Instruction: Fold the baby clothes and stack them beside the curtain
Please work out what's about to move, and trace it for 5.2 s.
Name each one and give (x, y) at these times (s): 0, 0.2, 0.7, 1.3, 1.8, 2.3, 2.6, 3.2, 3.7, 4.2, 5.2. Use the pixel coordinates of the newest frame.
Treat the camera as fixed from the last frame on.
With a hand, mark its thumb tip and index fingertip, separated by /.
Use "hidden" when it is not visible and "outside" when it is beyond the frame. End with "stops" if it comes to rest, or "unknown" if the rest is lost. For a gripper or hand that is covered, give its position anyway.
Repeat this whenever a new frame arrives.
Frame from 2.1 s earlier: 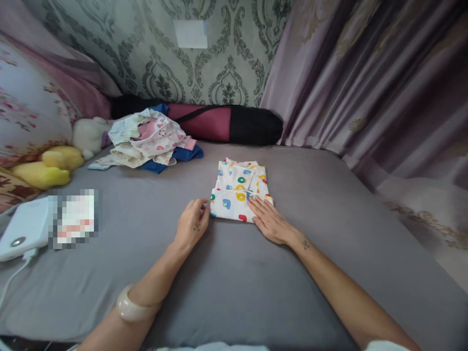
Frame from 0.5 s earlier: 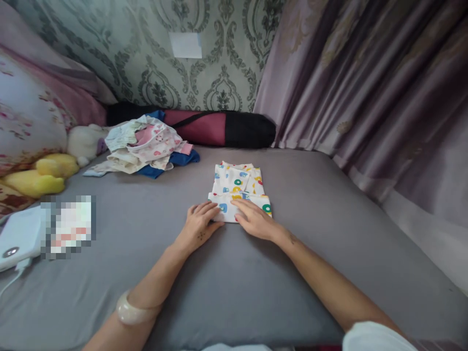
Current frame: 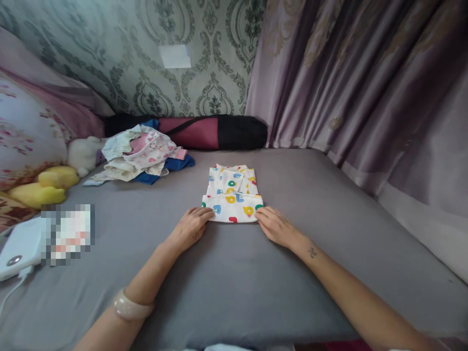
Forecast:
left hand: (204, 221)/(217, 216) (206, 216)/(216, 211) (206, 212)/(216, 201) (206, 214)/(209, 217) (207, 188)/(209, 193) (208, 189)/(206, 192) (208, 189)/(204, 191) (215, 186)/(213, 180) (224, 194)/(219, 185) (204, 199)/(203, 191) (193, 200)/(197, 190)
right hand: (260, 222)/(253, 221) (264, 224)/(249, 215) (262, 210)/(251, 196) (265, 219)/(254, 215) (257, 183)/(255, 189) (254, 184)/(256, 187) (256, 186)/(258, 187) (252, 185)/(249, 182) (234, 192)/(234, 182) (241, 189)/(243, 177) (203, 191)/(206, 178)

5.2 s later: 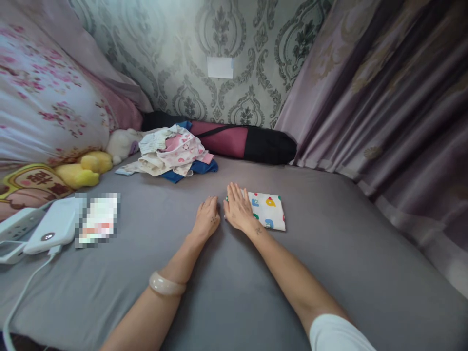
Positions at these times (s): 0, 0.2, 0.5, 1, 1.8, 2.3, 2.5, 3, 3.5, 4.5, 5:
white baby garment with colorful letters: (256, 210) (256, 210) (256, 210) (256, 210) (257, 209) (260, 209) (258, 202) (275, 203) (343, 202) (352, 211) (356, 211)
left hand: (214, 208)/(218, 199) (215, 208)/(218, 199) (219, 207)/(222, 203) (229, 203)/(222, 206) (236, 201)/(233, 202) (240, 203)/(242, 203) (240, 204)/(242, 200) (252, 211)/(246, 200) (254, 210)/(247, 203) stops
right hand: (226, 202)/(230, 188) (222, 207)/(225, 195) (232, 205)/(232, 194) (276, 206)/(280, 204) (273, 207)/(276, 205) (284, 201)/(281, 201) (288, 197)/(279, 196) (287, 205)/(289, 194) (349, 208)/(355, 200) (388, 217)/(396, 211) (346, 226)/(332, 206)

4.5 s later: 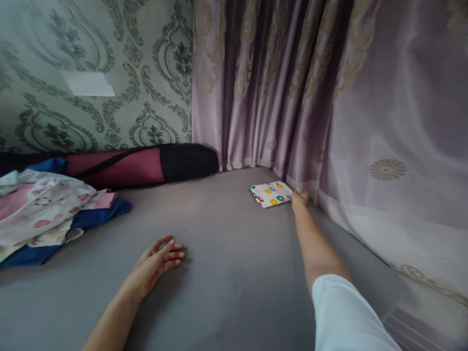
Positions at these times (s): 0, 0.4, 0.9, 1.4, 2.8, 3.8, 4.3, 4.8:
pink-patterned baby garment: (38, 204) (38, 204) (38, 204) (38, 204) (38, 204) (20, 205) (25, 201) outside
left hand: (177, 244)/(173, 238) (176, 244)/(174, 238) (176, 244)/(174, 238) (177, 243)/(174, 238) (174, 237)/(174, 234) (1, 224)/(11, 213) (59, 214)/(51, 218) outside
right hand: (291, 190)/(294, 183) (271, 209)/(258, 197) (270, 198)/(266, 185) (256, 192)/(257, 185) (267, 189)/(269, 185) (186, 231)/(188, 219) stops

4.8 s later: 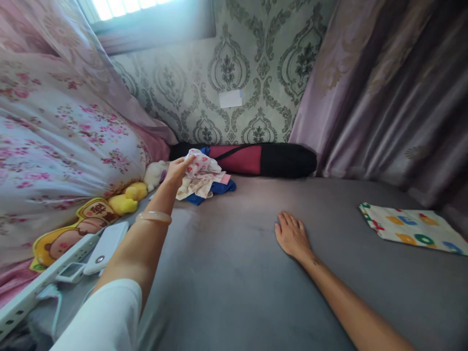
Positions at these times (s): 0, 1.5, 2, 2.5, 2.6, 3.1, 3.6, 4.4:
white baby shirt with bear print: (179, 168) (179, 168) (189, 164) (198, 161) (192, 148) (225, 132) (263, 186) (303, 214)
pink-patterned baby garment: (202, 166) (176, 178) (191, 186) stops
left hand: (194, 157)/(191, 164) (166, 168)/(162, 161) unknown
right hand: (278, 225)/(279, 216) (279, 226)/(279, 216) (278, 226)/(279, 216) (279, 226)/(279, 216) (279, 226)/(279, 216) (279, 225)/(277, 216) (287, 201)/(278, 193) (339, 181)/(331, 184)

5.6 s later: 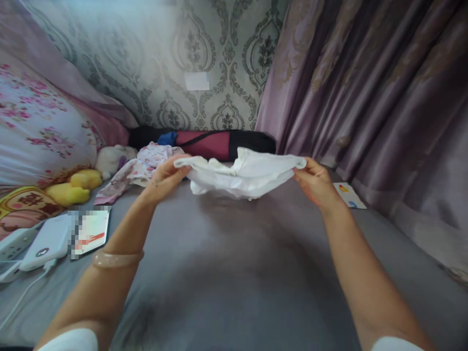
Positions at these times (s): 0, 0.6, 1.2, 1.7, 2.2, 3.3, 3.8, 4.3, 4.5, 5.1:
white baby shirt with bear print: (240, 175) (235, 230) (232, 236) (234, 236) (234, 236) (234, 234) (242, 192) (241, 154) (239, 166) (243, 163)
left hand: (192, 168)/(194, 161) (192, 241)/(202, 239) (197, 204)/(207, 199) (184, 213)/(180, 214) unknown
right hand: (292, 168)/(293, 161) (297, 257)/(287, 260) (266, 200)/(254, 197) (282, 215)/(284, 213) (263, 193)/(264, 199) (261, 201)/(262, 201) (287, 159)/(282, 157) (272, 143)/(275, 146) (276, 146)/(277, 148) (275, 141)/(277, 142)

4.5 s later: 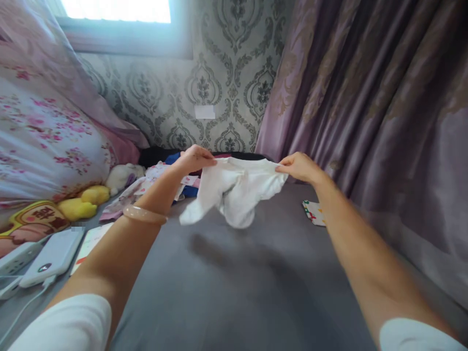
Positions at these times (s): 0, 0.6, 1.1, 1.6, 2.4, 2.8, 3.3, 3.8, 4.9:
white baby shirt with bear print: (240, 188) (243, 186) (255, 182) (246, 192) (249, 199) (246, 201) (245, 177) (243, 192) (238, 229)
left hand: (222, 160)/(219, 160) (220, 157)/(216, 159) (211, 150)/(211, 156) (221, 166)/(217, 166) (224, 171)/(221, 170) (218, 165)/(216, 168) (215, 154)/(216, 156) (211, 155)/(213, 157) (192, 158)/(198, 151)
right hand: (272, 172)/(273, 174) (271, 167)/(273, 169) (287, 164)/(282, 168) (277, 173)/(276, 174) (279, 177)/(277, 179) (278, 167)/(276, 169) (280, 152)/(277, 155) (286, 159)/(282, 159) (306, 169)/(305, 171)

